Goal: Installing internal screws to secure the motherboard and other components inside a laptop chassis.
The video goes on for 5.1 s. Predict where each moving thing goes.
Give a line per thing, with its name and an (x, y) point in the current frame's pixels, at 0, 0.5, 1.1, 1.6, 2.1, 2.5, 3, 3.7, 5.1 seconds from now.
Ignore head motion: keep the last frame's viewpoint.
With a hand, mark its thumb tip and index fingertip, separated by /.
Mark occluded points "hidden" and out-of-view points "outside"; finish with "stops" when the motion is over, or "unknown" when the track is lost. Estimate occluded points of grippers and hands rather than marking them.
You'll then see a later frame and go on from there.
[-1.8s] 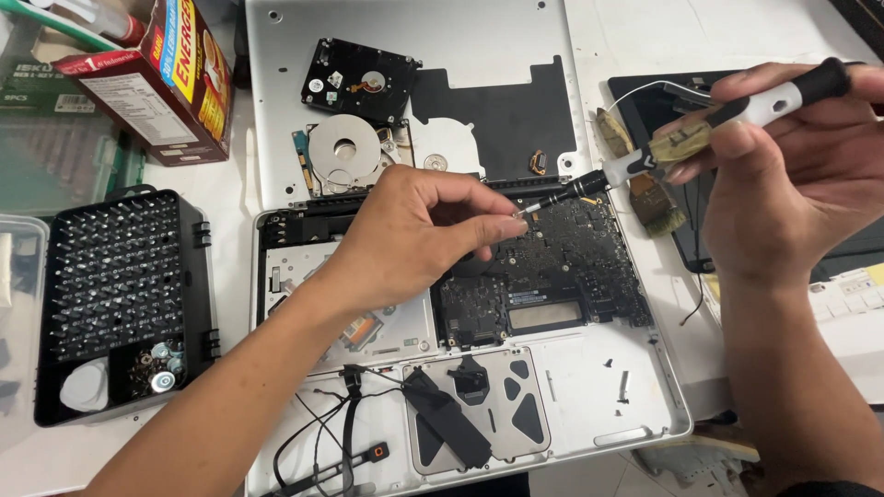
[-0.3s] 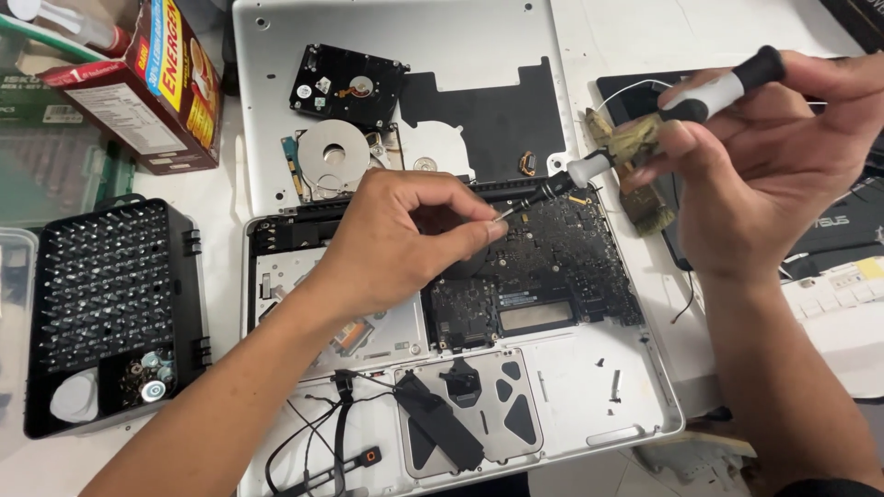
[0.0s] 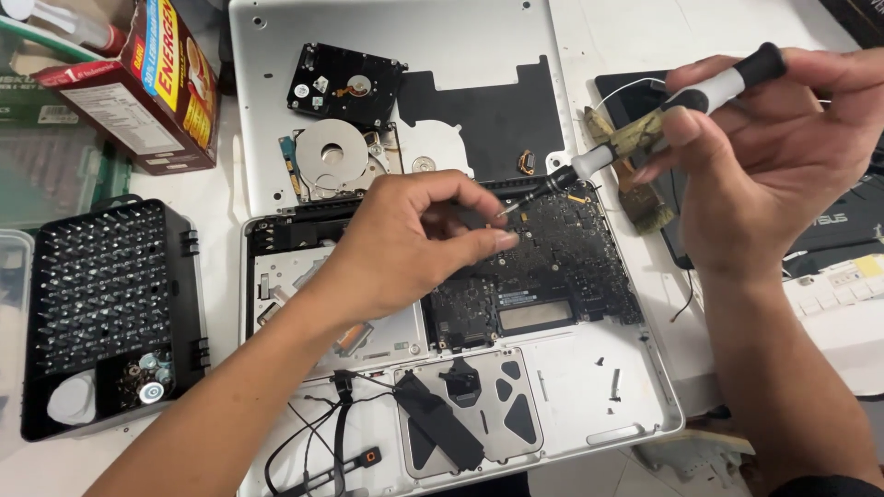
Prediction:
black and white precision screwdriver: (649, 128) (644, 118) (638, 118) (634, 117) (622, 123) (621, 126) stops
left hand: (507, 244)/(502, 226) (508, 281)/(511, 240) (506, 311)/(507, 240) (505, 311)/(506, 240) (505, 312)/(506, 242) (507, 309)/(503, 244) (505, 311)/(502, 245) (506, 311)/(502, 245) (488, 301)/(510, 224)
right hand: (681, 101)/(788, 77) (646, 91)/(737, 66) (634, 91)/(716, 65) (633, 97)/(710, 66) (630, 119)/(686, 57) (632, 113)/(680, 61) (619, 124)/(683, 69) (624, 123)/(675, 73) (618, 123)/(688, 78)

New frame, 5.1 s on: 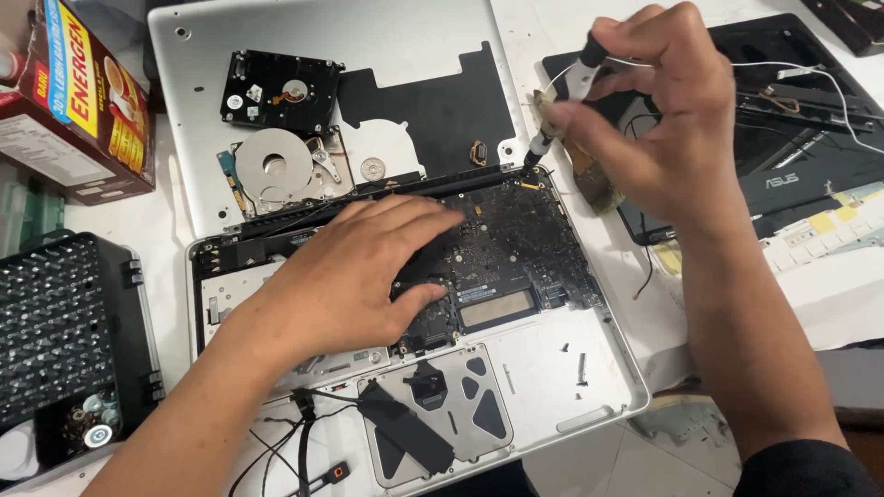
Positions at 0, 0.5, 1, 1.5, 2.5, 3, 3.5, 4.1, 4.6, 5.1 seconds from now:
black and white precision screwdriver: (559, 110) (557, 110) (556, 105) (559, 109) (554, 106) (553, 104) (550, 104) (609, 86) (602, 81) (596, 86)
left hand: (445, 297)/(461, 216) (445, 297)/(461, 215) (445, 295)/(464, 240) (447, 294)/(462, 243) stops
right hand: (551, 103)/(611, 51) (545, 101)/(600, 42) (562, 92)/(603, 45) (554, 99)/(609, 49) (551, 97)/(581, 41) (552, 97)/(580, 47) (550, 97)/(580, 42) (612, 45)/(628, 32) (602, 52)/(645, 22) (597, 59)/(644, 25)

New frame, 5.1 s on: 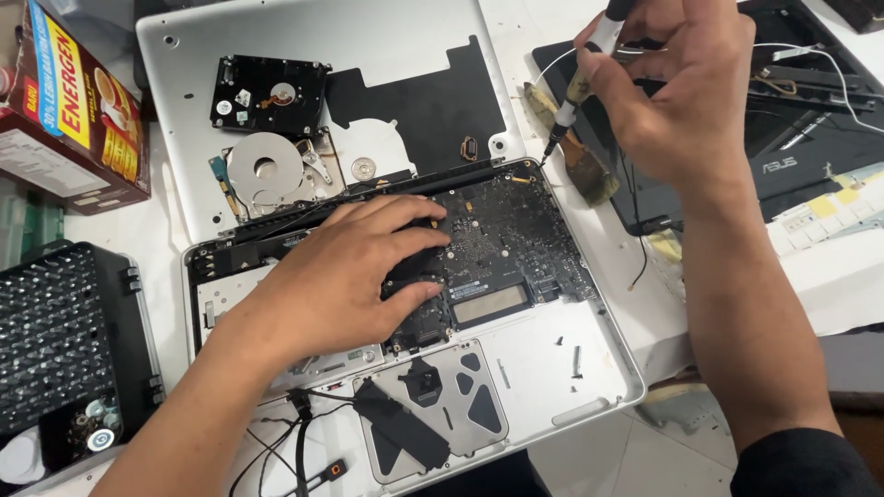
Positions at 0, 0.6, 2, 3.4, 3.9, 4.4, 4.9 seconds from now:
black and white precision screwdriver: (584, 75) (594, 67) hidden hidden (600, 138) (591, 147) (591, 144)
left hand: (440, 290)/(450, 241) (448, 289)/(458, 229) (541, 165)/(531, 170) (447, 261)/(447, 251) (432, 277)/(431, 254) (431, 279)/(432, 252) (425, 283)/(432, 249)
right hand: (584, 46)/(629, 10) (598, 31)/outside unknown

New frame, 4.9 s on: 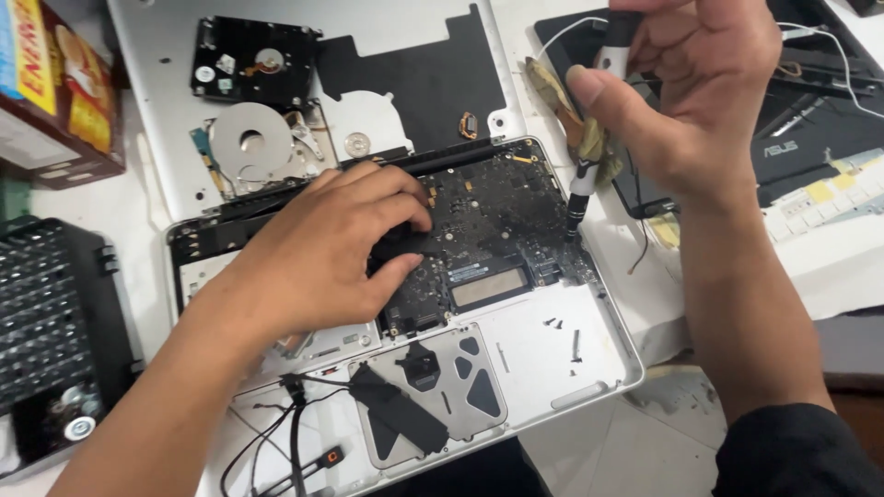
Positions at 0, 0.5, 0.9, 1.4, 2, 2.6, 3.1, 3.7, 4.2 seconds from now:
black and white precision screwdriver: (598, 117) (600, 110) (599, 108) (595, 129) (560, 254) (561, 233) (565, 145) (569, 141) (618, 104)
tiny dark screw: (572, 373) (572, 373) (572, 373) (572, 373) (572, 373) (545, 348) (475, 281) (471, 273) (462, 214)
left hand: (420, 263)/(427, 228) (417, 268)/(437, 227) (421, 274)/(445, 236) (426, 274)/(442, 241) (431, 275)/(441, 247) (434, 275)/(445, 238) (462, 312)/(476, 282) (455, 289)/(462, 288) (438, 237)/(440, 249)
right hand: (571, 66)/(620, 8) (578, 52)/(633, 1) (575, 54)/outside (578, 85)/(622, 26) (542, 269)/(542, 198) (558, 223)/(566, 152) (607, 77)/(640, 49) (626, 70)/(650, 44) (713, 38)/(747, 7)

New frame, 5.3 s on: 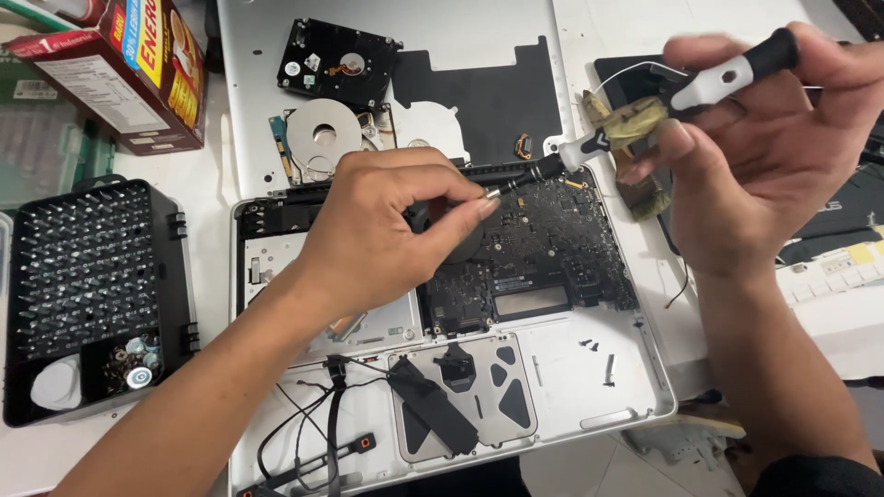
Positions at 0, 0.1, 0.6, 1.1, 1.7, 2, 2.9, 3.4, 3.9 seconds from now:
black and white precision screwdriver: (655, 115) (649, 117) (642, 126) (647, 241) (574, 256) (566, 261) (538, 266) (548, 271) (560, 271)
left hand: (494, 207)/(491, 212) (495, 209)/(492, 215) (497, 216)/(483, 227) (486, 324)/(508, 250) (476, 319)/(501, 270) stops
right hand: (674, 115)/(796, 59) (674, 109)/(792, 65) (657, 123)/(781, 71) (666, 240)/(693, 154) (585, 257)/(578, 211) (579, 260)/(604, 201) (554, 281)/(620, 221) (552, 292)/(639, 223) (549, 291)/(670, 201)

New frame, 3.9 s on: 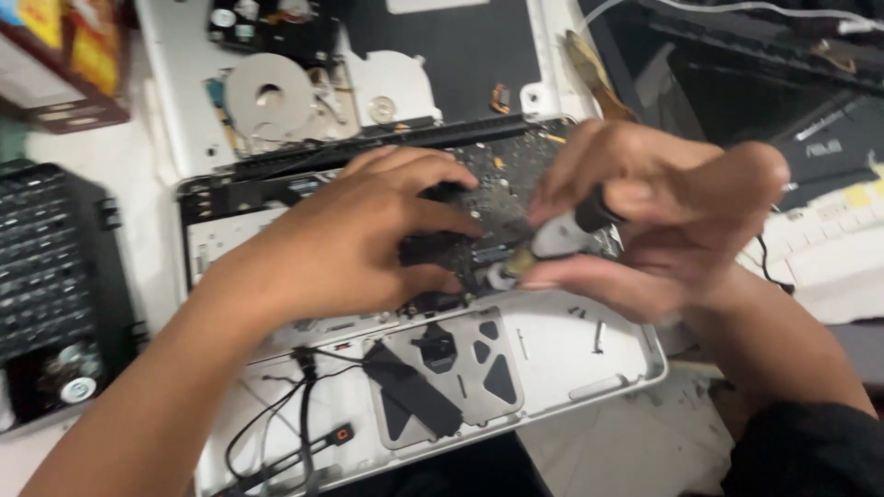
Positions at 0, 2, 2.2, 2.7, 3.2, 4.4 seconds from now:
black and white precision screwdriver: (541, 248) (562, 243) (535, 240) (532, 234) (543, 247) (517, 272)
left hand: (456, 297)/(483, 242) (451, 256)/(468, 235) (454, 246)/(465, 242) (442, 231)/(467, 232) (439, 217)/(460, 228) (428, 207)/(468, 206)
right hand: (531, 267)/(678, 158) (566, 268)/(565, 189) (554, 253)/(610, 179) (579, 231)/(607, 166) (558, 262)/(625, 188) (529, 280)/(573, 240)

